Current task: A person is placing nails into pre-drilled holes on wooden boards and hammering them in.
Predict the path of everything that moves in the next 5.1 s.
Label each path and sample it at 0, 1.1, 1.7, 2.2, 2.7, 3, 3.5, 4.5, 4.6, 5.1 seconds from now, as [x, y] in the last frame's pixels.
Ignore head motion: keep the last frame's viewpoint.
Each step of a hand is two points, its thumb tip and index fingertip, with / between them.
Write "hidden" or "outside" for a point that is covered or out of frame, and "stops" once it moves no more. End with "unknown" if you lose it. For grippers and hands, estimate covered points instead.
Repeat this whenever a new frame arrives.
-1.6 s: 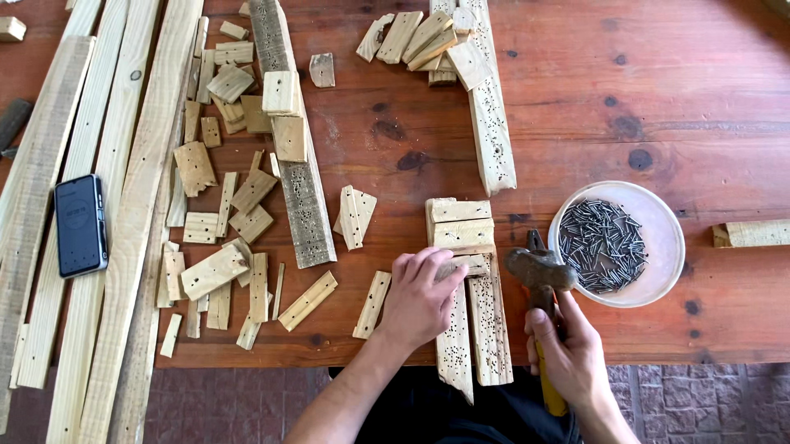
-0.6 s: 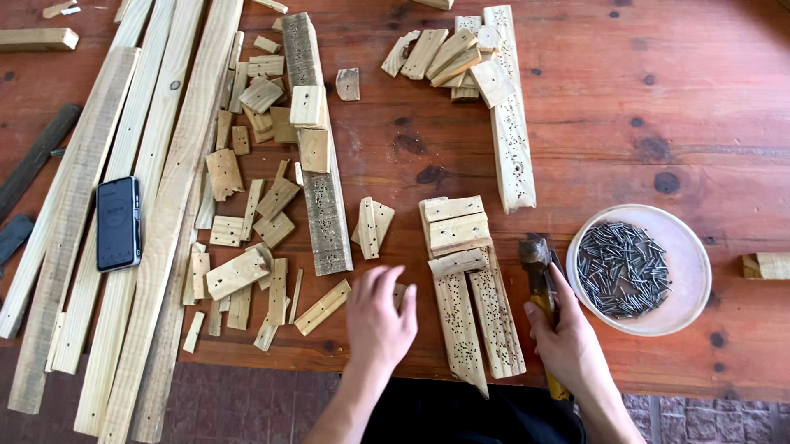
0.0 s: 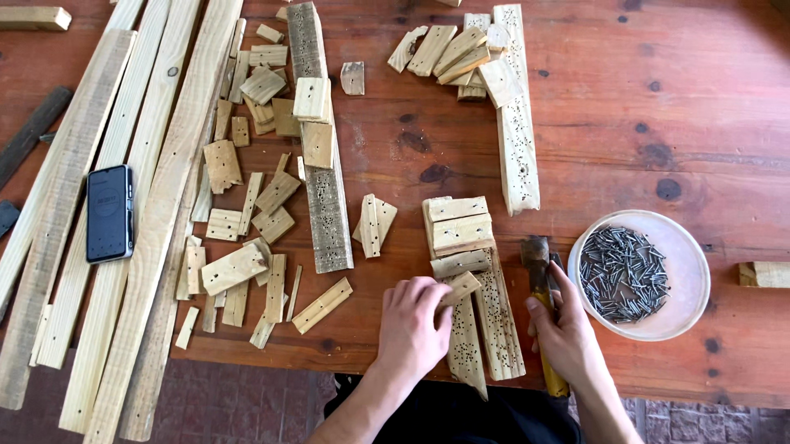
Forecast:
ball-peen hammer with yellow handle: [543, 302] [530, 275] stops
short wooden slat with drilled holes: [454, 291] [474, 282] [486, 280] [511, 277] [534, 270] [528, 269] [529, 268] [506, 273] [502, 274] [502, 279]
left hand: [450, 307]/[443, 288] [489, 333]/[482, 286] [491, 330]/[484, 286] [493, 318]/[482, 284] [492, 304]/[488, 283] [490, 306]/[484, 283] [491, 306]/[486, 283] [491, 288]/[492, 274] [493, 286]/[491, 282] [493, 285]/[493, 282]
right hand: [531, 303]/[552, 262] [513, 285]/[541, 248] [515, 287]/[547, 251] [564, 316]/[567, 294] [637, 285]/[633, 275] [598, 272]/[590, 269] [604, 268]/[604, 269] [497, 281]/[499, 277] [497, 283]/[498, 282] [507, 278]/[501, 275]

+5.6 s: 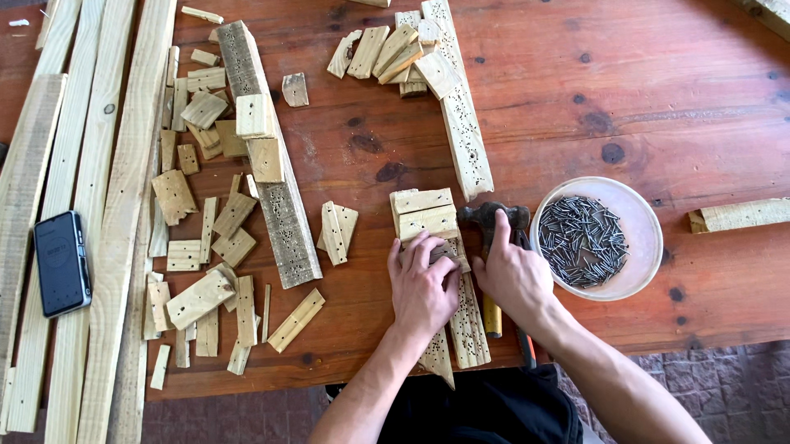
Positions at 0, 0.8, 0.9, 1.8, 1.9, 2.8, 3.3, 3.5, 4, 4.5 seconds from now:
ball-peen hammer with yellow handle: [492, 259] [513, 301] [508, 303] [504, 303] [505, 303] [519, 305] [512, 306] [513, 301] [509, 299] [520, 298]
left hand: [462, 270]/[456, 269] [454, 267]/[450, 274] [455, 273]/[453, 271] [452, 277]/[456, 271] stops
right hand: [478, 264]/[501, 219] [504, 302]/[500, 274] [496, 306]/[494, 274] [491, 306]/[498, 272] [491, 306]/[497, 273] [507, 306]/[496, 280] [500, 310]/[493, 303] [501, 307]/[496, 295] [521, 309]/[513, 315] [510, 302]/[517, 262]

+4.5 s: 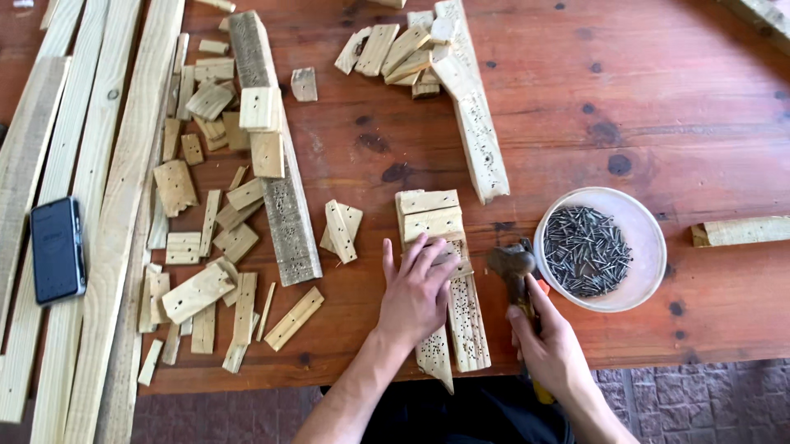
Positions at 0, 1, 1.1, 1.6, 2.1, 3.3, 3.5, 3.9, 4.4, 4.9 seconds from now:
ball-peen hammer with yellow handle: [522, 305] [492, 263] [496, 262] [497, 265] [497, 265] [497, 265] [497, 265] [497, 265] [495, 270] [505, 277]
short wooden slat with drilled holes: [449, 269] [452, 262] [457, 262] [457, 261] [460, 263] [430, 273] [431, 274] [435, 270] [442, 270] [442, 272]
left hand: [449, 281]/[458, 260] [475, 268]/[469, 262] [478, 266]/[472, 262] [473, 268]/[467, 260] [476, 266]/[470, 260] [425, 290]/[423, 282] [426, 289]/[425, 280] [434, 282]/[431, 280] stops
right hand: [513, 309]/[520, 268] [486, 296]/[502, 250] [488, 301]/[506, 256] [595, 265]/[588, 254] [575, 267]/[580, 267] [440, 277]/[434, 275] [441, 277]/[434, 276] [444, 281]/[433, 282] [483, 261]/[504, 241] [495, 273]/[523, 253]

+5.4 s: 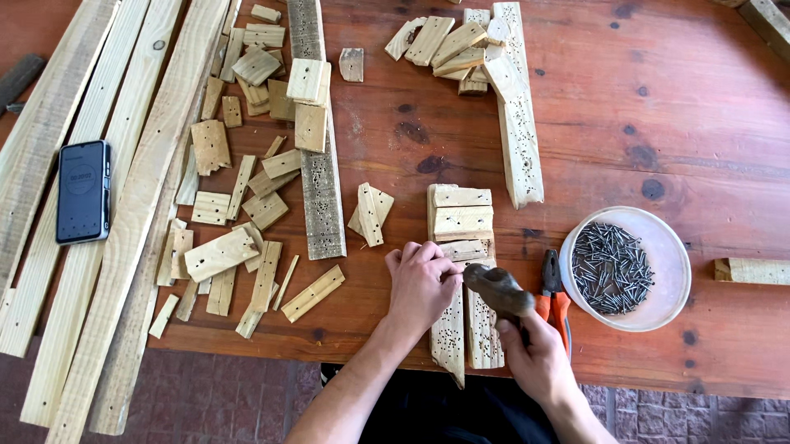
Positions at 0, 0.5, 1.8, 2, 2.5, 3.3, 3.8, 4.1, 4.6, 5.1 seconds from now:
ball-peen hammer with yellow handle: [515, 318] [503, 318] [514, 324] [502, 302] [547, 309] [540, 290] [538, 288] [544, 286] [532, 274] [520, 260]
short wooden slat with drilled holes: [369, 215] [369, 215] [369, 215] [369, 215] [369, 215] [369, 209] [385, 211] [447, 273] [467, 289] [474, 282]
left hand: [458, 276]/[461, 275] [459, 279]/[454, 269] [443, 284]/[441, 285] [441, 287]/[446, 276] [468, 272]/[464, 270] [402, 232]/[380, 227] [371, 244]/[376, 237] [426, 295]/[417, 269] [469, 301]/[468, 288] [479, 293]/[467, 284]
right hand: [505, 321]/[499, 310] [489, 318]/[493, 285] [509, 335]/[507, 321] [487, 307]/[489, 281] [537, 308]/[547, 270] [528, 285]/[547, 247] [528, 281]/[546, 242] [541, 277]/[556, 241] [525, 272]/[544, 237] [514, 266]/[534, 231]

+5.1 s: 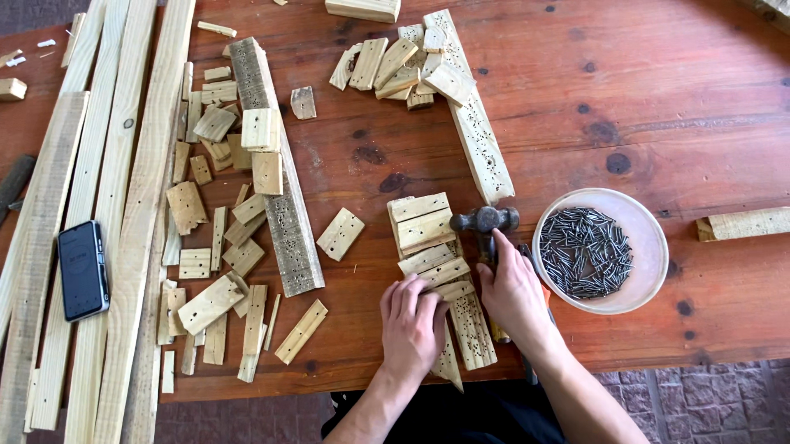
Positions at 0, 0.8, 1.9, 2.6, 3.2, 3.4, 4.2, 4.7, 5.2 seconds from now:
short wooden slat with drilled holes: [447, 292] [445, 287] [446, 287] [446, 286] [445, 287] [440, 292] [428, 296] stops
small steel nail: hidden hidden [569, 254] [572, 255] [540, 281] [485, 302] hidden hidden hidden
left hand: [449, 304]/[437, 296] [443, 301]/[443, 291] [443, 300]/[442, 291] [444, 300]/[442, 290] [445, 302]/[443, 287] [482, 330]/[469, 304] [404, 312]/[399, 312] [408, 310]/[409, 309] [415, 312]/[418, 311]
right hand: [483, 270]/[497, 232] [548, 300]/[550, 279] [574, 259]/[574, 254] [584, 264]/[578, 261] [548, 282]/[548, 273] [493, 303]/[494, 295] [464, 293]/[461, 290] [464, 295]/[456, 298] [465, 295]/[460, 298]

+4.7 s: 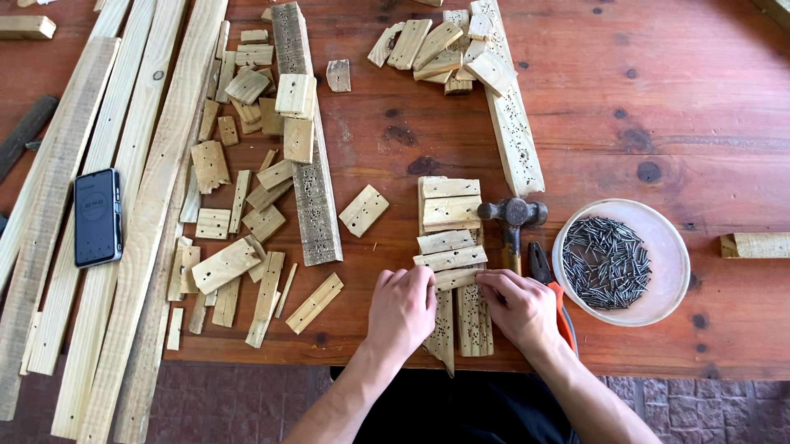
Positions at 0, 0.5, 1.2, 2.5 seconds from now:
left hand: [427, 292]/[429, 290] [434, 294]/[439, 293] [439, 292]/[436, 277] [484, 317]/[486, 276]
right hand: [485, 282]/[478, 284] [486, 283]/[481, 285] [483, 282]/[482, 276] [493, 250]/[530, 220]

